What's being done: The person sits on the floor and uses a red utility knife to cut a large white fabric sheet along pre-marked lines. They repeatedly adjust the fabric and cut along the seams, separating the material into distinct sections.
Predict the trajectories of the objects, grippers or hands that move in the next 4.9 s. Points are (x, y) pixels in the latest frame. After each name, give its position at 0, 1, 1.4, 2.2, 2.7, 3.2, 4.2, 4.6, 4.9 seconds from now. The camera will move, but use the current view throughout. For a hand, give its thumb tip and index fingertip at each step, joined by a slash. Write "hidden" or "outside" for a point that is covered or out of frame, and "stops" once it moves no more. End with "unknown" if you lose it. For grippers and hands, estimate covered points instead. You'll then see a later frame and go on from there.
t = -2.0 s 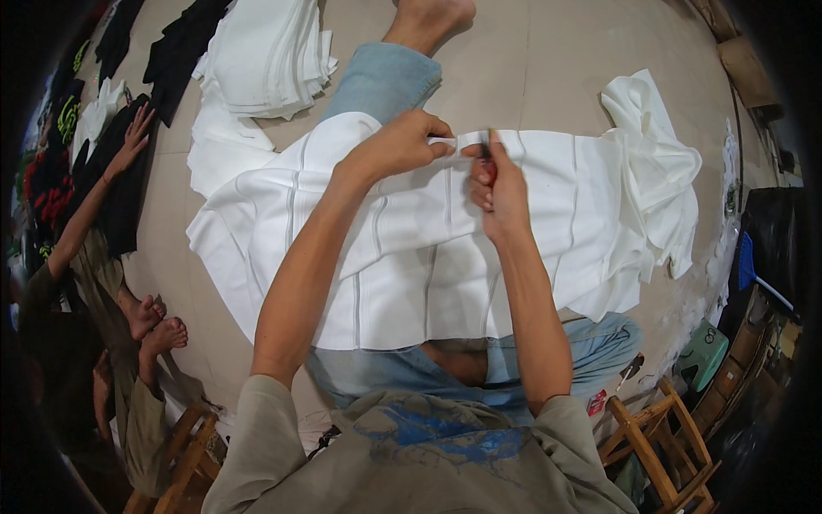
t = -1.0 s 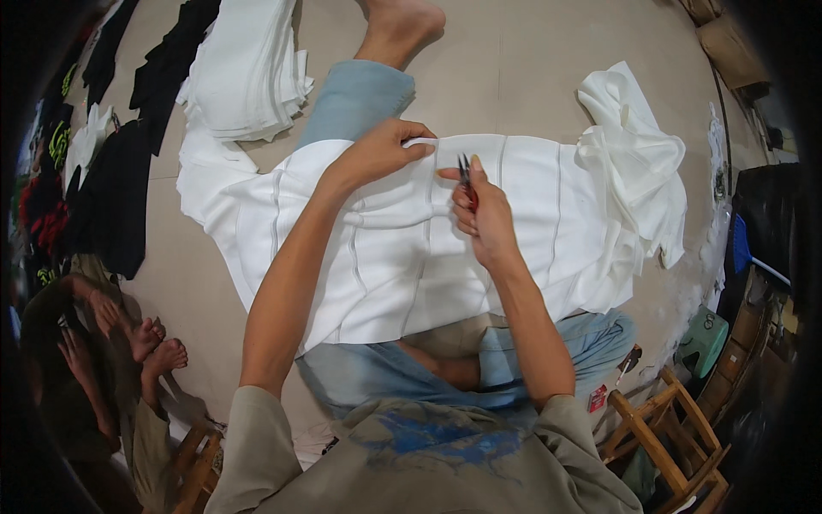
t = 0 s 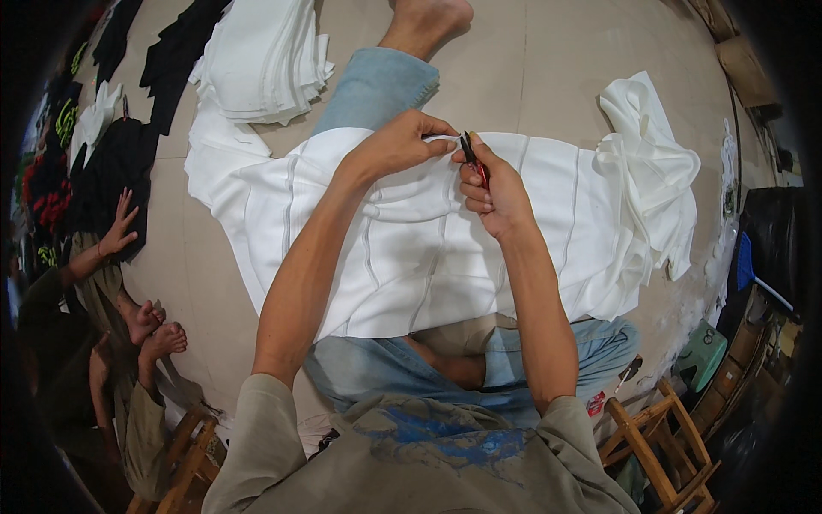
long white fabric sheet with marked lines: (462, 234) (491, 230) (474, 245) (473, 247) (474, 243) (505, 227) (539, 230) stops
red-handled thread snips: (474, 161) (478, 173) (479, 177) (481, 170) (496, 169) (584, 199) (477, 177) stops
left hand: (453, 146)/(457, 145) (464, 159)/(454, 152) stops
right hand: (478, 136)/(456, 161) (600, 200)/(586, 200) (489, 154)/(455, 171) (485, 146)/(461, 164) (502, 155)/(483, 171) (577, 184)/(574, 189) (485, 149)/(457, 177) stops

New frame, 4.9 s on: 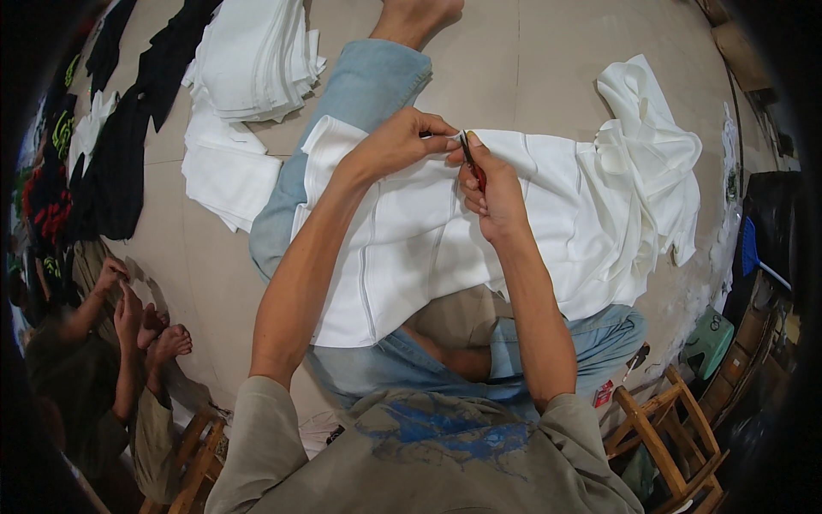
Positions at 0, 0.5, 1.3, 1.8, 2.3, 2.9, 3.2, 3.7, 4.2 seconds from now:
long white fabric sheet with marked lines: (539, 218) (540, 220) (540, 221) (539, 221) (506, 224) (509, 221) (527, 219) (541, 234) (532, 233)
red-handled thread snips: (471, 161) (470, 165) (470, 172) (471, 171) (538, 177) (536, 190) (468, 271) (481, 207) (447, 197)
left hand: (456, 144)/(459, 144) (453, 148)/(454, 148) (446, 156)/(454, 150) (454, 154)/(457, 152) (451, 153)/(442, 145) (444, 142)/(419, 142) (451, 160)/(445, 151) (439, 179)/(426, 167) (427, 177)/(430, 177)
right hand: (477, 135)/(454, 160) (474, 141)/(460, 167) (469, 149)/(461, 177) (475, 146)/(460, 172) (527, 164)/(531, 171) (522, 186)/(521, 188) (451, 277)/(471, 262) (482, 188)/(458, 205) (447, 168)/(424, 195)

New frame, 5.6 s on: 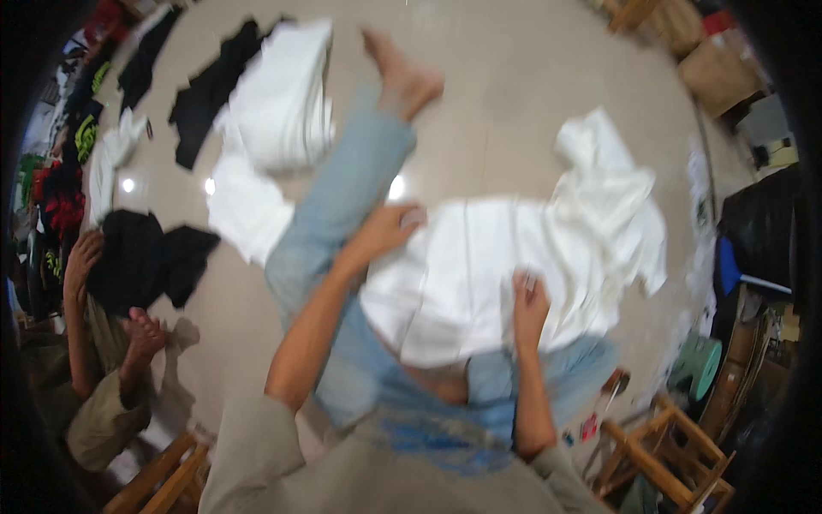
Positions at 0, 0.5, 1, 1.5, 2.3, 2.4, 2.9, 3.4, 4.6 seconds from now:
long white fabric sheet with marked lines: (514, 257) (552, 291) (552, 291) (552, 291) (552, 291) (552, 291) (512, 236) (525, 191) (518, 213)
red-handled thread snips: (529, 285) (572, 305) hidden hidden hidden (688, 286) (540, 251) (533, 261) (492, 322)
right hand: (517, 275)/(518, 277) (570, 293)/(564, 297) unknown

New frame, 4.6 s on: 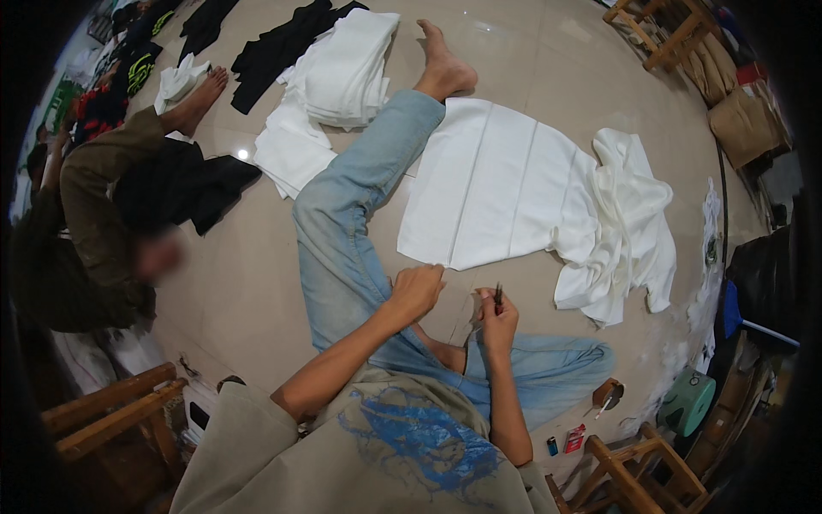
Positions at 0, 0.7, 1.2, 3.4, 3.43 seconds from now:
red-handled thread snips: (498, 299) (493, 295) (458, 284) (524, 272) (523, 267)
left hand: (442, 291)/(435, 283) (438, 268)/(436, 262) (435, 274)/(433, 261) (439, 251)/(445, 254) (440, 253)/(445, 257)
right hand: (482, 292)/(476, 293) (484, 287)/(469, 296) (465, 270)/(446, 293) (529, 253)/(525, 256) (530, 249)/(526, 253)

